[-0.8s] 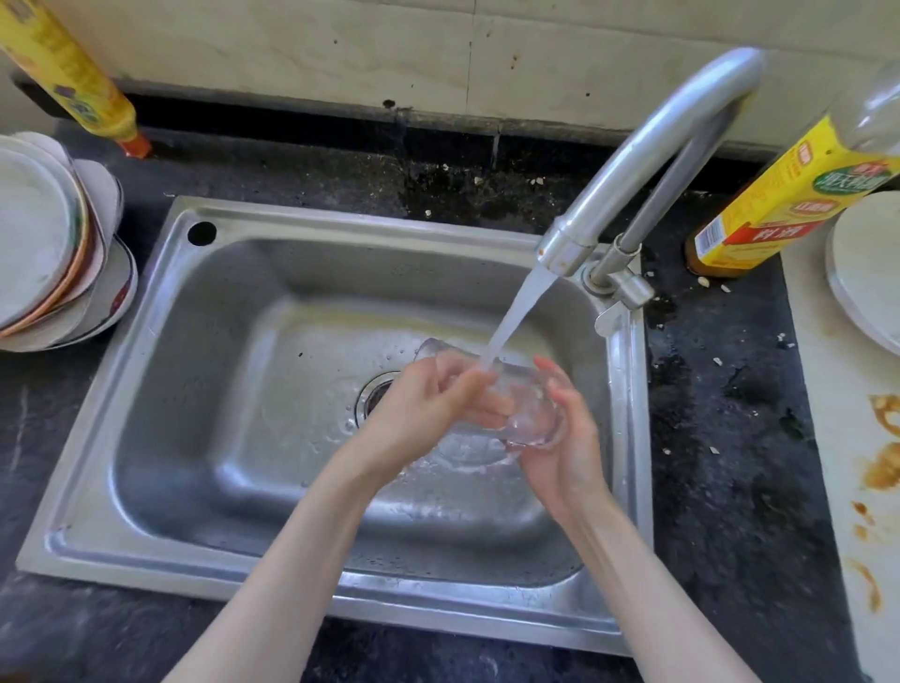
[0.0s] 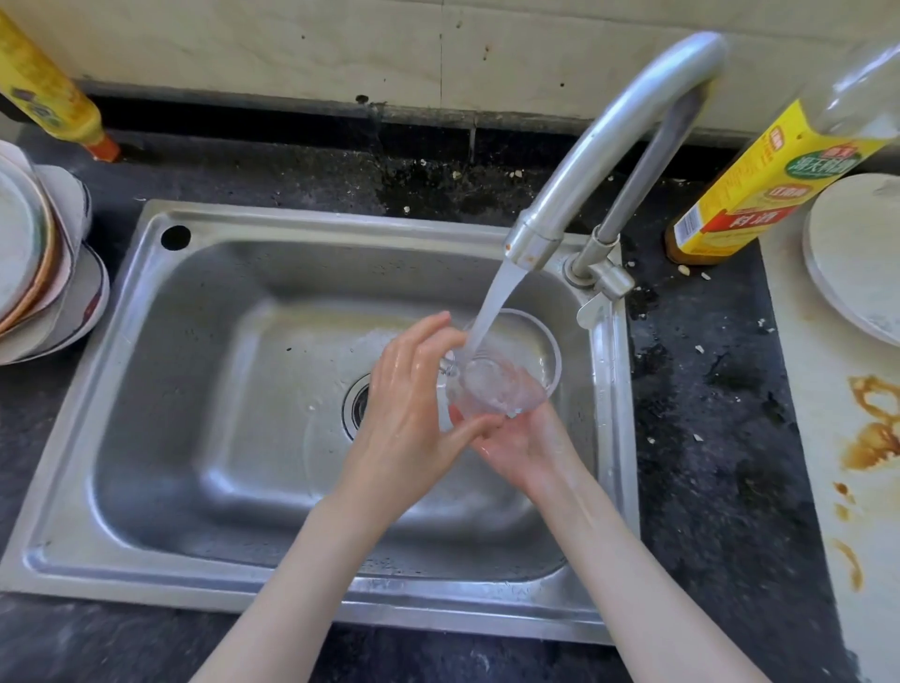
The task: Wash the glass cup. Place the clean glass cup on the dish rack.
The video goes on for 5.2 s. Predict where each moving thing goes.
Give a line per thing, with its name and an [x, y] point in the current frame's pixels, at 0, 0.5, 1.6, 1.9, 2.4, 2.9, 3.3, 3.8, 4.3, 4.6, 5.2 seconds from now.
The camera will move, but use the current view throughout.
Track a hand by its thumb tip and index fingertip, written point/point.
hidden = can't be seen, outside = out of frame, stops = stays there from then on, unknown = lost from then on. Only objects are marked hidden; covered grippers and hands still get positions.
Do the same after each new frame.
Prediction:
clear glass cup: [499, 370] [496, 379] [527, 322] [516, 328] [529, 371] [538, 398] [510, 436] [621, 653] hidden hidden hidden
left hand: [503, 414]/[464, 329] [520, 431]/[483, 346] [551, 383]/[521, 290] [540, 389]/[513, 300] [565, 441]/[514, 333] [460, 427]/[484, 425] [450, 457]/[462, 452] [468, 525]/[484, 453] unknown
right hand: [491, 370]/[471, 368] [493, 359]/[466, 373] [654, 240]/[616, 256] [677, 241]/[620, 262] [529, 328]/[458, 365] [555, 350]/[591, 327] [492, 410]/[553, 354] [530, 657]/[661, 566] unknown

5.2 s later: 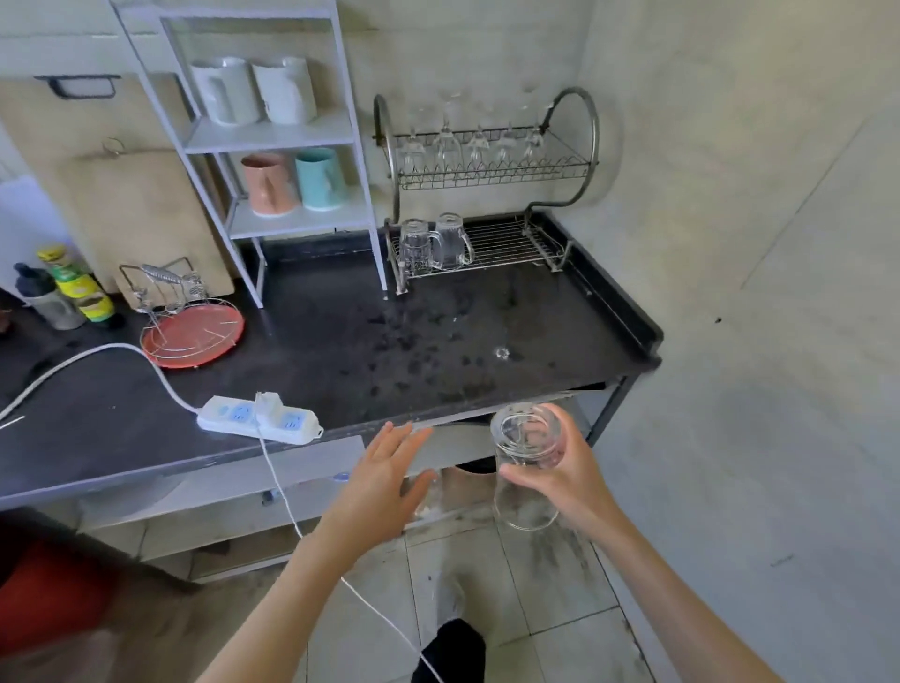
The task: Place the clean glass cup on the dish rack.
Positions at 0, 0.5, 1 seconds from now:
clear glass cup: [527, 462] [538, 293] [506, 225]
left hand: [435, 464]/[428, 417] [459, 314]/[453, 291] [456, 280]/[445, 254]
right hand: [498, 473]/[526, 409] [521, 300]/[536, 267] [496, 233]/[508, 208]

